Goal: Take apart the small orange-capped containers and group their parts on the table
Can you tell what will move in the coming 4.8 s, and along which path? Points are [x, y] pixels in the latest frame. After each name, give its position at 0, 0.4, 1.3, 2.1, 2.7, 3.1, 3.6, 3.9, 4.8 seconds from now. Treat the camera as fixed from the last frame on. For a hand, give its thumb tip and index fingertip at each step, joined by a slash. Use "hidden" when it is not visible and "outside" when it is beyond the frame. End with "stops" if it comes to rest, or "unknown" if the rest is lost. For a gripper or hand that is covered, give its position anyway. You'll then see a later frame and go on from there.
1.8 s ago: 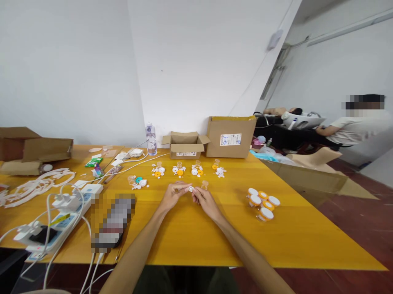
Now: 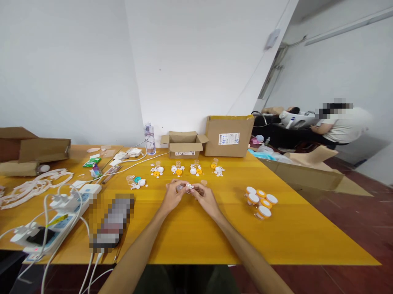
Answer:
left hand: [188, 186]/[190, 187] [191, 191]/[192, 189] [189, 192]/[192, 191] [180, 193]/[183, 186] [183, 194]/[185, 189] [182, 190]/[184, 185] [175, 188]/[176, 181] [183, 189]/[183, 183] [184, 198]/[186, 189]
right hand: [189, 189]/[187, 190] [191, 186]/[192, 197] [196, 182]/[196, 195] [190, 194]/[185, 192] [190, 192]/[184, 191] [190, 193]/[183, 193] [186, 198]/[179, 195] [188, 192]/[182, 190] [190, 193]/[184, 191]

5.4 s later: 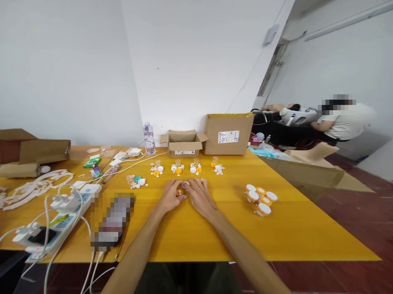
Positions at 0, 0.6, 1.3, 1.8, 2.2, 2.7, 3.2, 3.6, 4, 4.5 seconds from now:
orange cap ring: [179, 193] [180, 191] [183, 191] [183, 190] [184, 190] [184, 192] [184, 189] [181, 186] [174, 181] [175, 183]
left hand: [184, 197]/[186, 185] [181, 195]/[184, 191] [187, 196]/[189, 189] [188, 194]/[187, 189] [188, 194]/[189, 186] [188, 197]/[191, 188] [186, 193]/[187, 184] [183, 189]/[182, 182] [176, 182]/[173, 177] [177, 186]/[177, 180]
right hand: [190, 191]/[181, 187] [194, 189]/[190, 189] [189, 191]/[183, 194] [191, 190]/[186, 193] [192, 190]/[185, 190] [188, 193]/[183, 196] [194, 188]/[190, 192] [194, 185]/[188, 180] [194, 186]/[188, 187] [185, 192]/[182, 192]

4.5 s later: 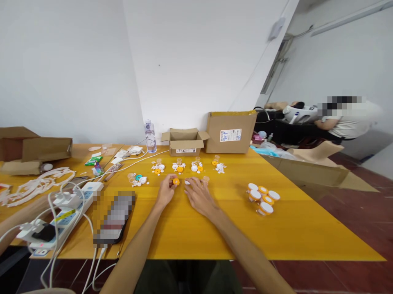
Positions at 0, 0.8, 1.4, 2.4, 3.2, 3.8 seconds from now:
orange cap ring: [176, 181] [184, 188] [185, 188] [185, 187] [179, 185] hidden
left hand: [178, 184]/[178, 178] [186, 194]/[190, 183] [186, 194]/[191, 184] [186, 191]/[189, 182] [180, 188]/[182, 183] [199, 197]/[195, 175]
right hand: [187, 191]/[183, 190] [189, 189]/[185, 192] [189, 190]/[186, 192] [195, 186]/[190, 190] [205, 179]/[199, 177] [211, 172]/[202, 176]

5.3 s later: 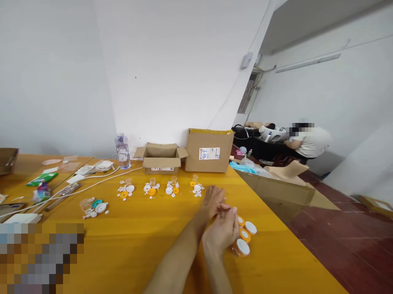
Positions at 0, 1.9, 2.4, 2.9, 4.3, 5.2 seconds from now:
left hand: [223, 197]/[225, 194] [208, 188]/[211, 186] [179, 200]/[189, 210] [188, 214]/[188, 224] [169, 214]/[174, 212] [160, 204]/[154, 219]
right hand: [233, 208]/[222, 208] [199, 210]/[200, 206] [201, 199]/[207, 194] [204, 226]/[202, 219] [169, 214]/[172, 212] [152, 224]/[159, 218]

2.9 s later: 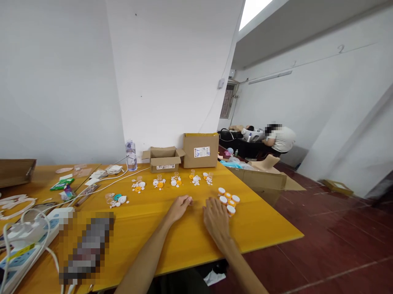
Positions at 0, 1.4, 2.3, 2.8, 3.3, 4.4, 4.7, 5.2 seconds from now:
left hand: [192, 196]/[193, 206] [178, 198]/[181, 198] [170, 192]/[166, 205] [171, 197]/[170, 201] [172, 196]/[171, 202] [170, 196]/[168, 207] [173, 198]/[174, 197] [173, 198]/[172, 196]
right hand: [205, 206]/[203, 202] [179, 197]/[179, 198] [166, 207]/[169, 204] [167, 205]/[170, 201] [167, 205]/[170, 202] [173, 206]/[170, 202] stops

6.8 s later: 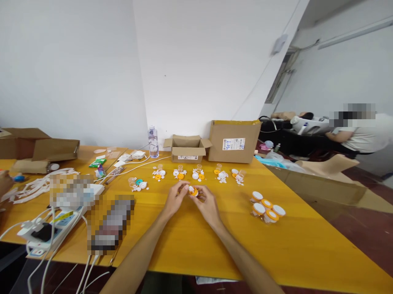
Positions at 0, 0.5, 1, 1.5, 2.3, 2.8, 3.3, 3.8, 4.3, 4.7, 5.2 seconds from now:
orange cap with white top: [195, 192] [192, 195] [193, 197] [198, 198] [206, 195] [201, 198] hidden hidden hidden hidden hidden
white plastic inner mechanism: [191, 189] [187, 193] [187, 194] [181, 187] [182, 186] [177, 180] [179, 182] [192, 192] stops
left hand: [188, 185]/[192, 186] [192, 192]/[190, 193] [195, 193]/[193, 196] [184, 188]/[184, 188] [187, 186]/[183, 184] [180, 179]/[177, 180] [182, 182]/[180, 181] [195, 194]/[195, 192] stops
right hand: [190, 194]/[191, 190] [190, 198]/[185, 190] [191, 200]/[185, 195] [196, 202]/[194, 197] [200, 194]/[198, 185] [196, 200]/[197, 196] [181, 200]/[181, 194] [194, 190]/[191, 198] [195, 190]/[194, 200] stops

